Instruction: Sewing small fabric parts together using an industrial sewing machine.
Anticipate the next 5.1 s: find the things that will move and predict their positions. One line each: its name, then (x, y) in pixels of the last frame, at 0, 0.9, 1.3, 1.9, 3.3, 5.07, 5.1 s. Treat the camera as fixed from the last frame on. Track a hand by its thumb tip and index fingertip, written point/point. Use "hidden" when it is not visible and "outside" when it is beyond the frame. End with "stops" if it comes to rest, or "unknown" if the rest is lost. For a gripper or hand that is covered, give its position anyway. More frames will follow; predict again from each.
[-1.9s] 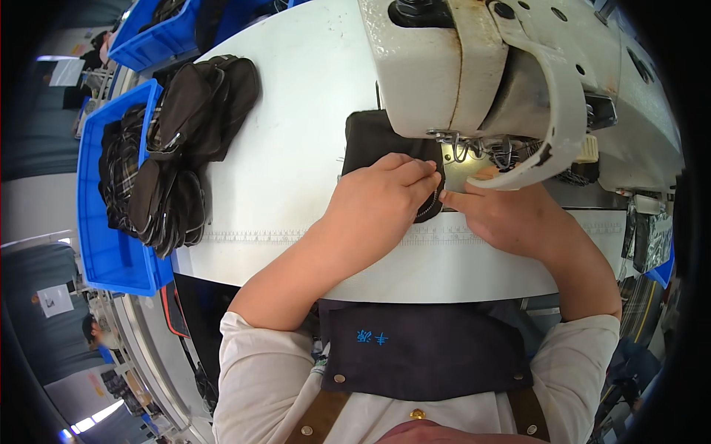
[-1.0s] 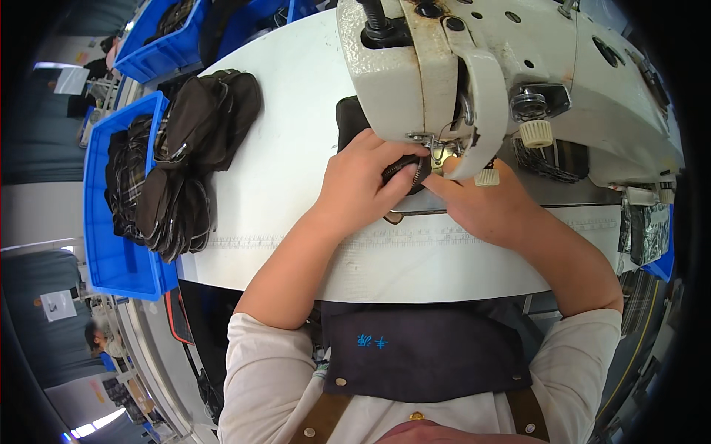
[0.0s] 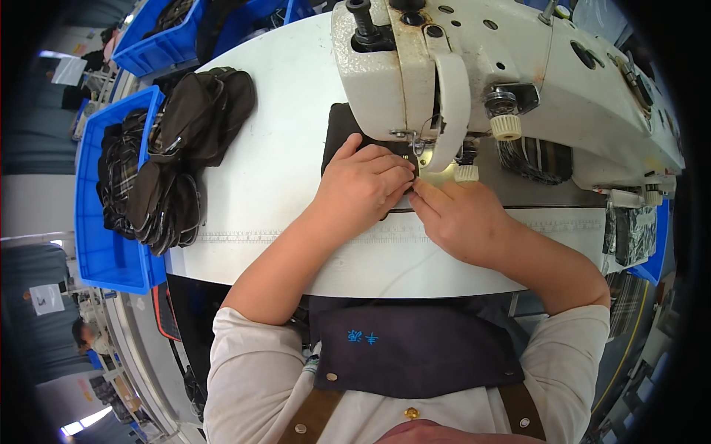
dark brown zippered pouch: (369, 158) (366, 145) (364, 142) (370, 128) (359, 131) (364, 142) (363, 143)
left hand: (403, 187)/(406, 177) (397, 179)/(406, 165) (398, 173)/(409, 161) (373, 174)/(371, 150) (388, 174)/(384, 166) (388, 180)/(406, 165) (388, 181)/(405, 165)
right hand: (431, 213)/(419, 192) (428, 211)/(419, 192) (426, 207)/(417, 190) (418, 211)/(406, 184) (415, 211)/(405, 185) (410, 221)/(401, 191) (410, 221)/(401, 190)

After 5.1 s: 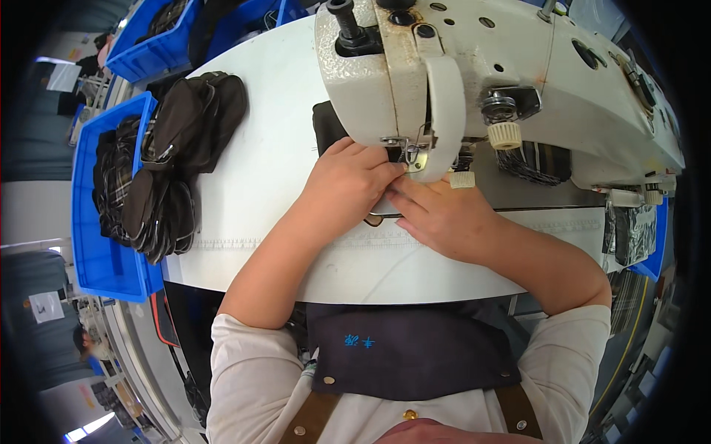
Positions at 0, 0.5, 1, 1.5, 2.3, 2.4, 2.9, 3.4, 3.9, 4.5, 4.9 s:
dark brown zippered pouch: (355, 147) (353, 143) (344, 149) (347, 144) (345, 144) (346, 146) (343, 151) (345, 150) (345, 153) (346, 159) (349, 158)
left hand: (382, 185)/(399, 168) (382, 189)/(398, 167) (386, 186)/(399, 160) (381, 189)/(397, 167) (383, 189)/(400, 165) (386, 190)/(401, 165) (388, 187)/(402, 158) (379, 191)/(396, 170) (385, 193)/(397, 171) (394, 193)/(404, 164) (391, 201)/(398, 177)
right hand: (405, 224)/(395, 194) (406, 224)/(400, 194) (409, 217)/(400, 195) (411, 219)/(400, 197) (411, 219)/(405, 200) (414, 218)/(409, 201) (414, 220)/(395, 203) (410, 222)/(389, 204) (411, 223)/(391, 205) (425, 217)/(412, 199) (421, 223)/(408, 205)

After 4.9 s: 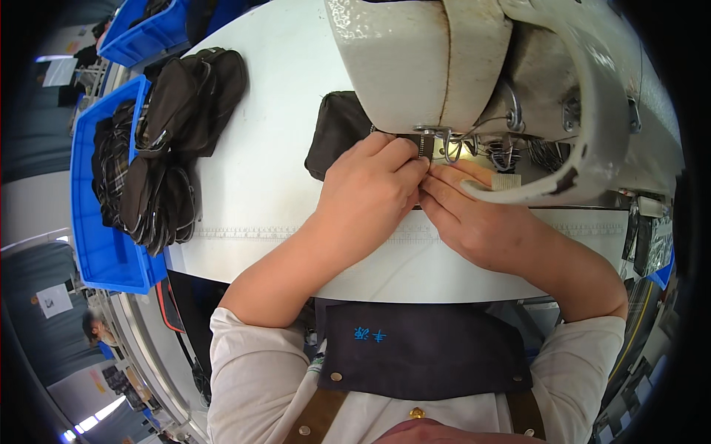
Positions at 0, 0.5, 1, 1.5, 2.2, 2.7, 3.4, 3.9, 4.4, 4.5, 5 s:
dark brown zippered pouch: (364, 140) (369, 144) (366, 134) (362, 130) (368, 146) (367, 143) (368, 157) (369, 152) stops
left hand: (411, 189)/(421, 164) (417, 189)/(419, 178) (418, 166)/(422, 152) (389, 164)/(409, 146) (399, 168)/(418, 151) (405, 161)/(405, 152) (408, 185)/(423, 171) (413, 179)/(422, 165) (414, 173)/(419, 158) (414, 173)/(419, 158) (417, 168)/(422, 154)
right hand: (443, 216)/(430, 195) (449, 216)/(435, 196) (451, 198)/(435, 177) (438, 216)/(418, 191) (431, 221)/(423, 207) (433, 212)/(418, 188) (437, 221)/(425, 201) (443, 213)/(428, 191) (444, 201)/(433, 181) stops

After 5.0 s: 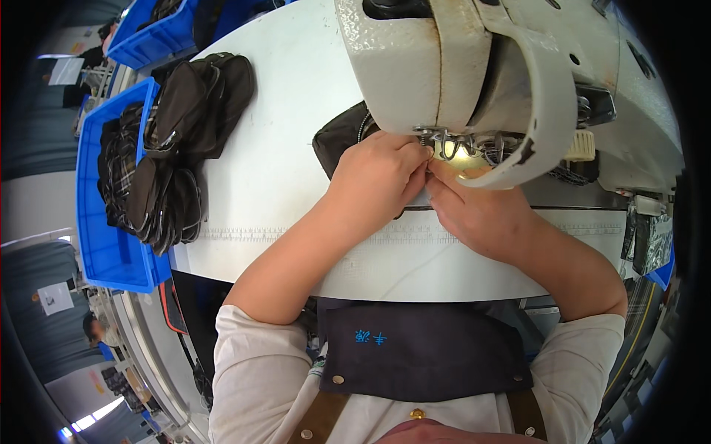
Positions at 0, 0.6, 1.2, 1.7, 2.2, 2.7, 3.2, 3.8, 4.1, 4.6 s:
dark brown zippered pouch: (368, 153) (367, 151) (369, 158) (370, 168) (372, 170) (371, 173) (369, 175) (385, 176) (389, 178) (393, 168)
left hand: (418, 172)/(423, 158) (419, 165)/(419, 153) (424, 164)/(424, 148) (423, 167)/(417, 160) (420, 161)/(413, 153) (420, 159)/(411, 151) (407, 162)/(420, 150) (422, 173)/(431, 150) (418, 196)/(432, 162) (410, 212)/(409, 193)
right hand: (444, 199)/(436, 181) (451, 194)/(439, 175) (453, 188)/(440, 168) (442, 222)/(443, 220) (437, 221)/(444, 221) (441, 219)/(442, 215) (438, 214)/(429, 206) (443, 219)/(444, 214) (445, 215)/(442, 207) (445, 204)/(441, 193)

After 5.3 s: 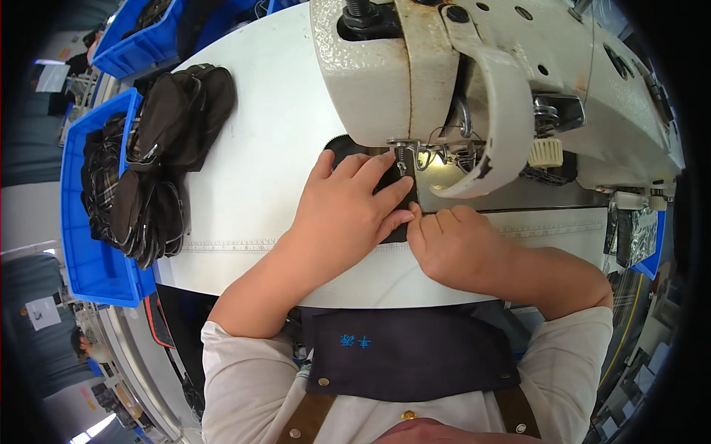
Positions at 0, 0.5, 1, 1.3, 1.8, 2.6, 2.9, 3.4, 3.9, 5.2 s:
dark brown zippered pouch: (370, 189) (375, 172) (372, 157) (375, 143) (384, 128) (290, 258) (277, 299) (299, 284) stops
dark brown zippered pouch: (163, 118) (163, 118) (163, 118) (163, 118) (163, 118) (163, 118) (163, 118) (163, 118) (163, 118) (290, 270)
plaid fabric panel: (544, 164) (544, 164) (544, 164) (544, 164) (544, 164) (544, 164) (544, 164) (544, 164) (544, 164) (395, 259)
left hand: (403, 215)/(409, 178) (402, 200)/(410, 164) (396, 188)/(396, 160) (394, 176)/(395, 153) (388, 149)/(394, 136) (246, 300)/(233, 266) (257, 320)/(246, 308) (221, 300)/(219, 295) (142, 146)/(141, 142) (244, 236)/(257, 208)
right hand: (420, 220)/(430, 226) (419, 227)/(416, 205) (413, 227)/(409, 197) (411, 220)/(409, 187) (409, 200)/(405, 175) (433, 162)/(418, 147) (447, 151)/(431, 135) (447, 154)/(431, 138) (492, 188)/(485, 170) (413, 265)/(406, 240)

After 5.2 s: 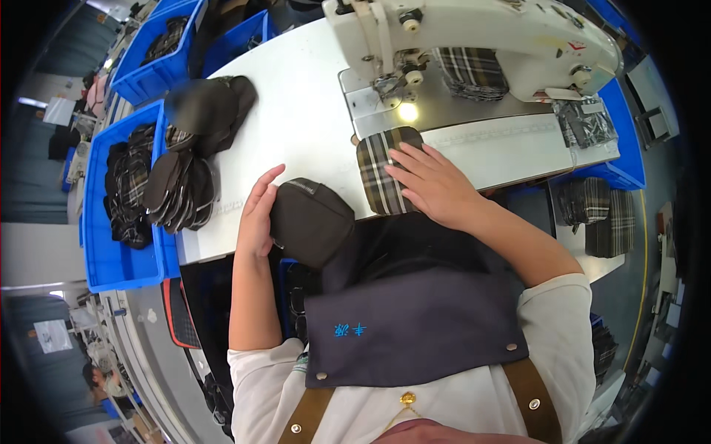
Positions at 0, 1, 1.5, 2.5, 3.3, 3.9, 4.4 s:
dark brown zippered pouch: (310, 222) (395, 263) (379, 253) (365, 258) (351, 202) (352, 173) (357, 175)
plaid fabric panel: (390, 170) (359, 159) (359, 159) (359, 159) (371, 148) (377, 155) hidden
left hand: (272, 185)/(280, 167) (367, 238)/(367, 250) (321, 244)/(344, 249) (320, 231)/(339, 236) (353, 137)/(359, 144) (363, 127)/(364, 125) (364, 127)/(360, 123)
right hand: (408, 186)/(397, 165) (395, 250)/(396, 253) (385, 244)/(388, 236) (378, 254)/(379, 249) (398, 184)/(380, 158) (397, 165)/(386, 157) (403, 171)/(395, 163)

